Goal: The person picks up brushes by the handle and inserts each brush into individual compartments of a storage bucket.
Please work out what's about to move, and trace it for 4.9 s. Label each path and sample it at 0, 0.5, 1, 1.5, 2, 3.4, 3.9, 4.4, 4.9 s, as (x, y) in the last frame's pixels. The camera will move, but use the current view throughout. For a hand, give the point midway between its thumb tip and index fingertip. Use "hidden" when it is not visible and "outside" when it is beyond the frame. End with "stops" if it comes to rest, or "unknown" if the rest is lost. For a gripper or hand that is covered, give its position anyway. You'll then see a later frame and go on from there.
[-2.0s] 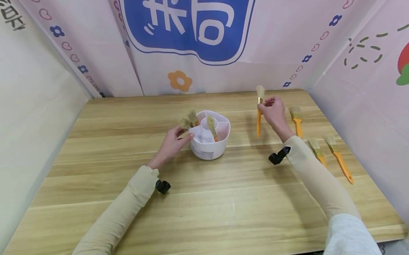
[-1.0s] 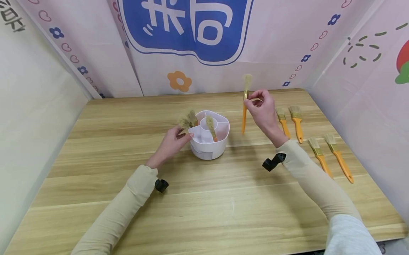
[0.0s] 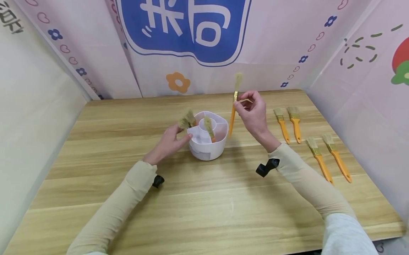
orange-handled paintbrush: (235, 105) (235, 106) (228, 108) (218, 125) (215, 132) (211, 134) (207, 134) stops
right hand: (232, 101) (232, 104) (227, 104) (217, 121) (214, 127) (218, 128) (262, 119) (274, 120) (277, 123)

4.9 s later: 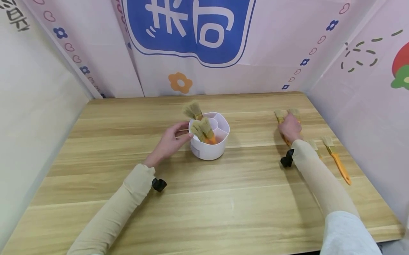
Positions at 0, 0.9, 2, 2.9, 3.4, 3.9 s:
orange-handled paintbrush: (282, 124) (283, 126) (275, 120) (269, 116) (264, 114) (261, 111)
right hand: (278, 125) (277, 119) (269, 115) (261, 113) (257, 110) (252, 109)

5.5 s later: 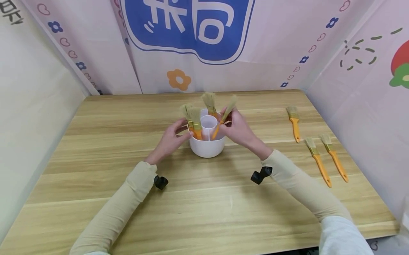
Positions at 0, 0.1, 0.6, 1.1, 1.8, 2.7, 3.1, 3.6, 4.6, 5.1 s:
orange-handled paintbrush: (222, 121) (220, 123) (215, 126) (212, 129) (214, 128) (221, 125) (223, 126) stops
right hand: (215, 120) (214, 122) (208, 128) (206, 128) (207, 126) (217, 117) (221, 114) (239, 112) (283, 116) (291, 119)

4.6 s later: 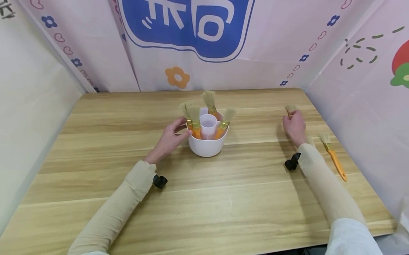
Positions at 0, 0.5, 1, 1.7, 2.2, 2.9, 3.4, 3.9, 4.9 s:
wide orange-handled paintbrush: (291, 112) (293, 118) (290, 119) (290, 119) (280, 115) (269, 111) (263, 109) (259, 108) hidden
right hand: (283, 115) (290, 119) (289, 120) (290, 117) (278, 113) (266, 110) (259, 109) (254, 108) unknown

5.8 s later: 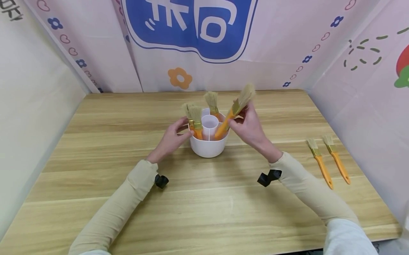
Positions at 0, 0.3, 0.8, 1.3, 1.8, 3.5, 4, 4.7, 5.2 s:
wide orange-handled paintbrush: (233, 113) (227, 119) (222, 126) (219, 126) (217, 126) stops
orange-handled paintbrush: (320, 161) (320, 161) (320, 161) (320, 161) (320, 161) (320, 161) (315, 158) (286, 138) (267, 116)
right hand: (226, 111) (219, 117) (216, 125) (217, 120) (219, 119) (306, 144) (308, 152) (286, 134) (271, 113)

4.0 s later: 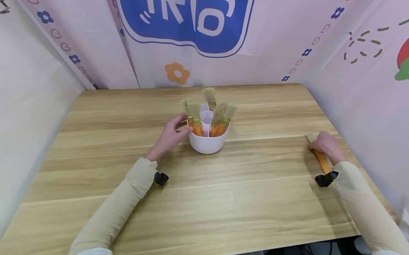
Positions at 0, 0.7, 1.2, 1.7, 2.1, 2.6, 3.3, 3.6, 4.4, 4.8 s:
orange-handled paintbrush: (321, 157) (296, 139) (274, 116) (265, 96) (256, 78) (228, 80) (206, 104) (205, 108) (204, 115) (203, 115)
right hand: (307, 147) (286, 129) (270, 108) (264, 88) (259, 71) (231, 73) (204, 96) (202, 99) (203, 113) (202, 109)

